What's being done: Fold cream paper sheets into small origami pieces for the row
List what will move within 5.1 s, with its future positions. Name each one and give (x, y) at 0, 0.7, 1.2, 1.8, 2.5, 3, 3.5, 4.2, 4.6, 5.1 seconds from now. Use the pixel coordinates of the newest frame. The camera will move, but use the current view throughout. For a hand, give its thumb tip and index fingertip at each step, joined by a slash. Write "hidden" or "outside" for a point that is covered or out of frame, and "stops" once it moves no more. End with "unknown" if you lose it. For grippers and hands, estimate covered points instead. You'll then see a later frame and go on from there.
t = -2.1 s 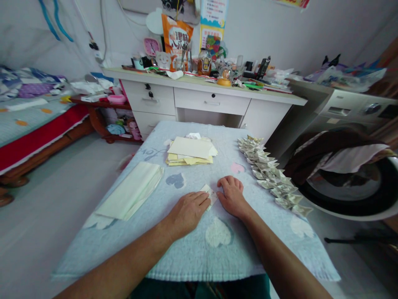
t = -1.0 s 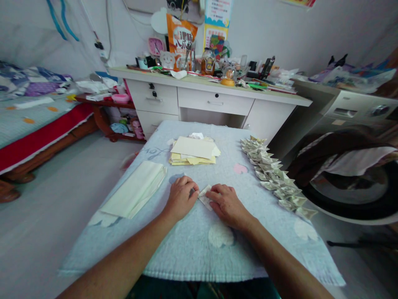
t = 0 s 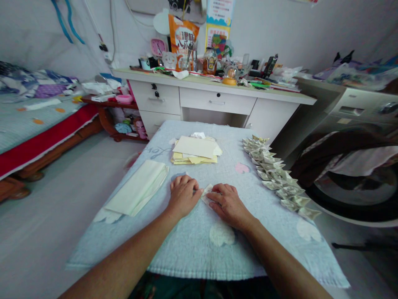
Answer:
small folded cream origami paper: (208, 195) (210, 197) (212, 198) (210, 196) (210, 182) (212, 185) (209, 193) (207, 192) stops
left hand: (200, 190)/(197, 191) (204, 193)/(213, 192) (203, 195)/(212, 195) (204, 195)/(210, 188) (205, 186)/(201, 185) (204, 185)/(201, 189) (202, 192)/(205, 193) (199, 195)/(199, 197) (201, 198)/(202, 199) (200, 194)/(197, 197)
right hand: (210, 204)/(205, 197) (213, 210)/(208, 196) (226, 210)/(221, 196) (213, 193)/(217, 190) (209, 189)/(211, 182) (210, 189)/(213, 190) (215, 193)/(211, 191) (218, 197)/(211, 195) (215, 197)/(209, 197) (215, 192)/(214, 194)

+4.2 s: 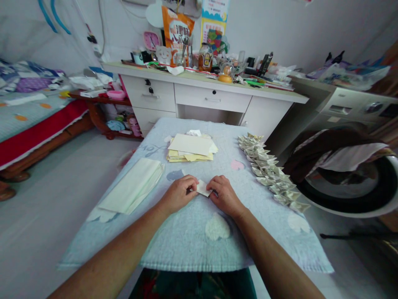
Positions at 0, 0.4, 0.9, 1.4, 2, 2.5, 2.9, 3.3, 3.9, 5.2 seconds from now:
left hand: (195, 192)/(195, 194) (197, 195)/(198, 195) (196, 191)/(193, 193) (195, 188)/(194, 191) (193, 187)/(189, 192) (192, 188)/(190, 190) (199, 188)/(205, 189) (198, 189)/(204, 189) (201, 189)/(205, 190) (200, 188)/(202, 175)
right hand: (214, 193)/(207, 191) (211, 193)/(205, 194) (211, 189)/(210, 190) (206, 187)/(209, 189) (206, 186)/(210, 189) (206, 186)/(210, 189) (205, 186)/(210, 189) (211, 186)/(212, 189) (205, 187)/(211, 179) (206, 189)/(208, 186)

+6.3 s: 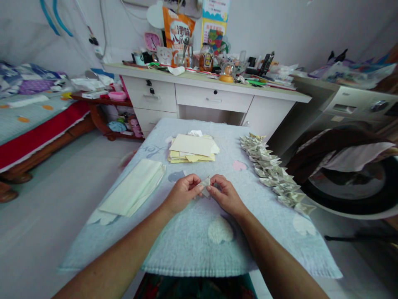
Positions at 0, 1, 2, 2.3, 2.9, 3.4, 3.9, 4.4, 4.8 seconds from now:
left hand: (205, 186)/(201, 188) (203, 186)/(204, 189) (198, 181)/(195, 185) (199, 181)/(196, 180) (199, 186)/(196, 186) (200, 186)/(199, 182) (204, 191)/(198, 189) (206, 192)/(208, 191) (208, 195)/(206, 191)

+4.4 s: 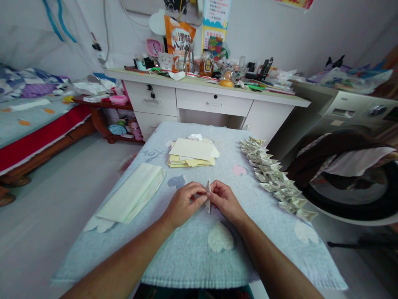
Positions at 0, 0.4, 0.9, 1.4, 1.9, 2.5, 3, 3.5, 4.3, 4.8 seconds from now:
small folded cream origami paper: (208, 196) (207, 197) (205, 196) (205, 196) (204, 194) (201, 190) (202, 192) (203, 195) (202, 194) (205, 197)
left hand: (206, 197)/(209, 197) (208, 201)/(207, 197) (206, 200)/(204, 192) (206, 200)/(204, 191) (202, 196)/(203, 188) (197, 190)/(198, 184) (203, 197)/(200, 181) (205, 196)/(201, 202) (200, 191)/(200, 187) (199, 200)/(203, 197)
right hand: (206, 194)/(212, 195) (207, 196)/(211, 197) (206, 196)/(210, 196) (205, 196)/(210, 196) (206, 193)/(209, 190) (209, 194)/(201, 189) (205, 193)/(207, 184) (204, 193)/(205, 195) (205, 194)/(209, 190) (214, 202)/(207, 193)

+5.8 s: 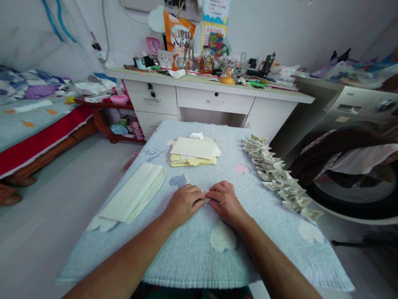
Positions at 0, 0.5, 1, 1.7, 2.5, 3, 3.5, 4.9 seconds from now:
left hand: (204, 201)/(205, 203) (202, 199)/(203, 202) (201, 200)/(203, 201) (200, 194)/(200, 197) (200, 193)/(198, 197) (199, 191)/(197, 196) (199, 193)/(196, 196) (202, 193)/(207, 192)
right hand: (209, 201)/(202, 198) (209, 199)/(205, 200) (209, 199)/(207, 199) (210, 194)/(211, 196) (210, 193)/(211, 196) (209, 192)/(212, 195) (210, 192)/(213, 195) (216, 188)/(215, 192)

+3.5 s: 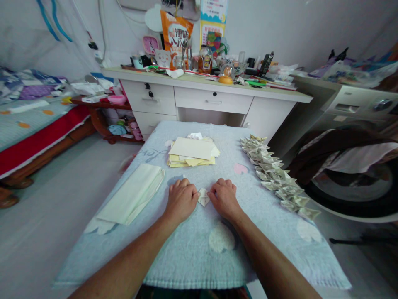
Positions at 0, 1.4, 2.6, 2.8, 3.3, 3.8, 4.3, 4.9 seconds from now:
left hand: (198, 193)/(195, 197) (201, 194)/(206, 192) (201, 191)/(204, 188) (201, 191)/(202, 189) (203, 193)/(203, 193) (204, 192)/(201, 193) (205, 195)/(207, 194) (204, 192)/(202, 192)
right hand: (209, 192)/(212, 195) (214, 189)/(214, 192) (206, 194)/(206, 197) (207, 192)/(207, 197) (208, 191)/(210, 200) (203, 196)/(208, 202) (209, 190)/(210, 199) (204, 192)/(207, 197)

